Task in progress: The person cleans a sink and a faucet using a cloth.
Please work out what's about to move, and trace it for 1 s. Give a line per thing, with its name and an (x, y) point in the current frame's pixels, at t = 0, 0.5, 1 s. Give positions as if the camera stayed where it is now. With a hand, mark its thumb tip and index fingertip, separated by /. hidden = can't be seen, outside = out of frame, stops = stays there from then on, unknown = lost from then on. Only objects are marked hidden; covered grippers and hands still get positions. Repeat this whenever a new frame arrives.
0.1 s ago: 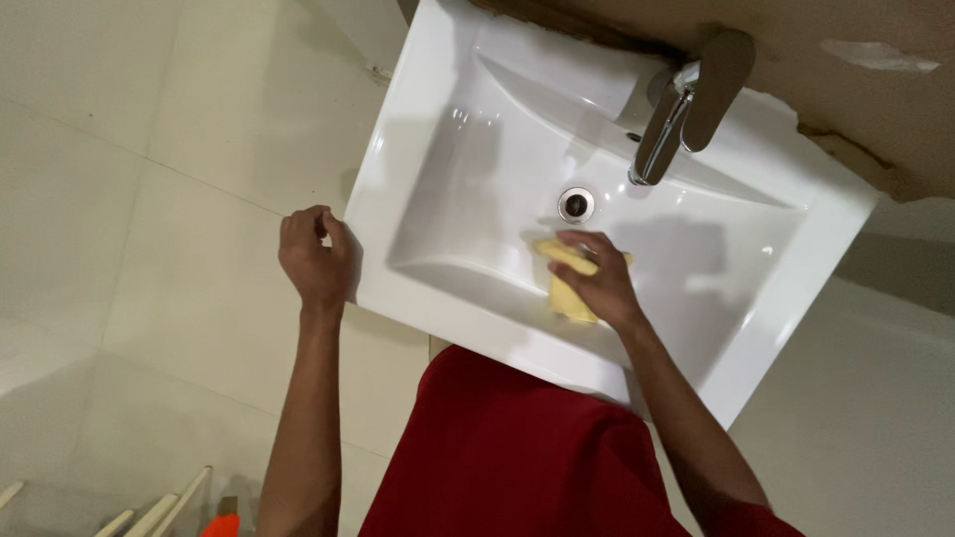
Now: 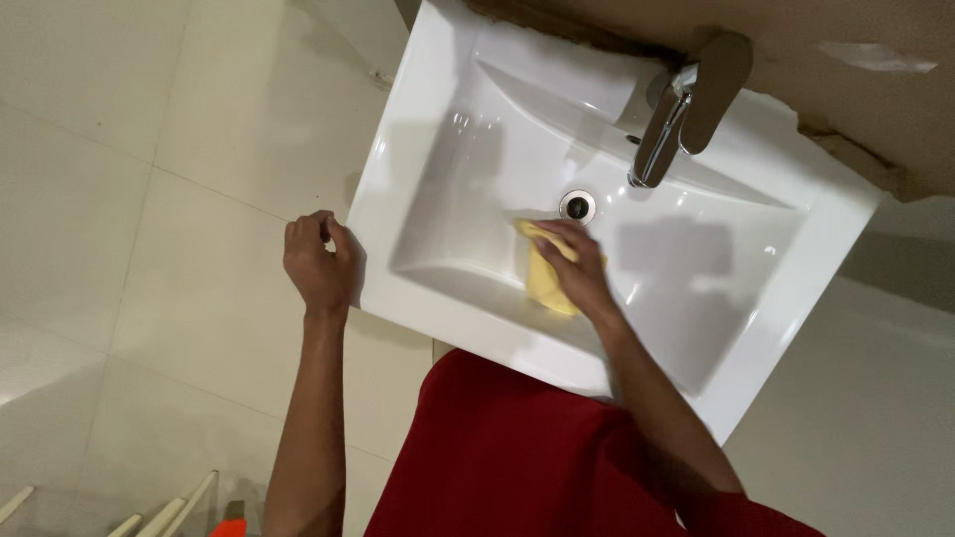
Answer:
yellow cloth: (549, 270) (543, 257) (521, 176)
right hand: (539, 243)/(536, 229) (481, 254)/(497, 239) (493, 123)/(505, 117)

